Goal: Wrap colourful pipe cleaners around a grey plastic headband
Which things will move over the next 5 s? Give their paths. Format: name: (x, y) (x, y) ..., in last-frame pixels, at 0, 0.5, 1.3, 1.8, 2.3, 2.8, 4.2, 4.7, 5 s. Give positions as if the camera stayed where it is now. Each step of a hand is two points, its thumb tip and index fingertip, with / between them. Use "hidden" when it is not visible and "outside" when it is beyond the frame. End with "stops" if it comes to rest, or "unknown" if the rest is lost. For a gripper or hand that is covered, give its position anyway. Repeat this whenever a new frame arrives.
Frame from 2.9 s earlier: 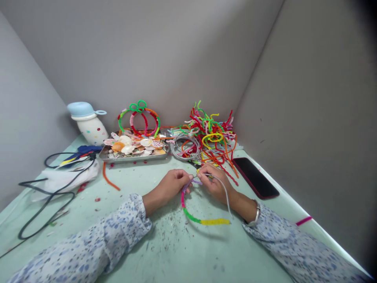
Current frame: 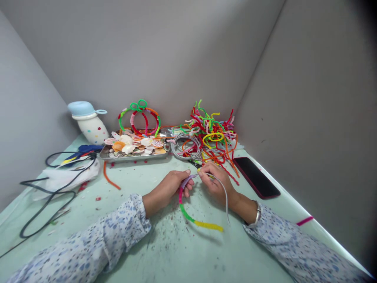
left hand: (192, 171)/(194, 184) (192, 176)/(196, 182) (193, 175)/(196, 178) (194, 176)/(194, 179) (194, 176)/(194, 176) (195, 176)/(195, 175) (194, 177)/(191, 184) stops

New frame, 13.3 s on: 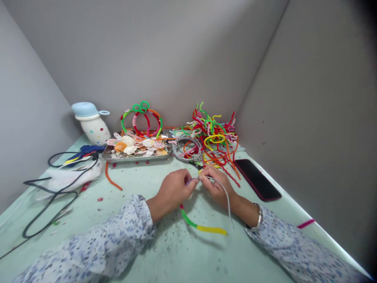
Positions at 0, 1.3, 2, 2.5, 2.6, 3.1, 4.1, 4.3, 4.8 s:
grey headband partly wrapped in colourful pipe cleaners: (196, 179) (197, 176) (197, 176) (192, 179) (192, 179) (193, 165) stops
left hand: (196, 180)/(191, 185) (198, 175)/(199, 178) (197, 177)/(200, 179) (195, 177)/(196, 182) (195, 176)/(196, 182) (187, 170)/(190, 168) (183, 167)/(186, 164) stops
right hand: (201, 177)/(202, 182) (202, 173)/(204, 179) (202, 173)/(204, 179) (200, 178)/(198, 180) (200, 177)/(199, 179) (206, 169)/(203, 166) (204, 162)/(201, 167) (205, 162)/(202, 169) (203, 166)/(205, 172)

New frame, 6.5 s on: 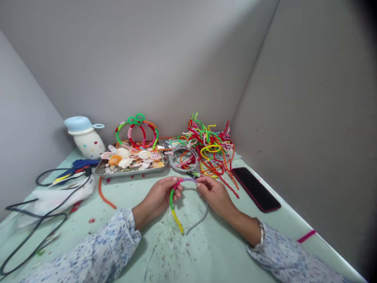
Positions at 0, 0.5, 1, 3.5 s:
left hand: (179, 180)/(184, 181) (183, 182)/(185, 182) (184, 182)/(185, 181) (175, 173)/(175, 174)
right hand: (198, 184)/(196, 183) (191, 183)/(190, 180) (194, 186)/(191, 185) (231, 149)/(224, 145)

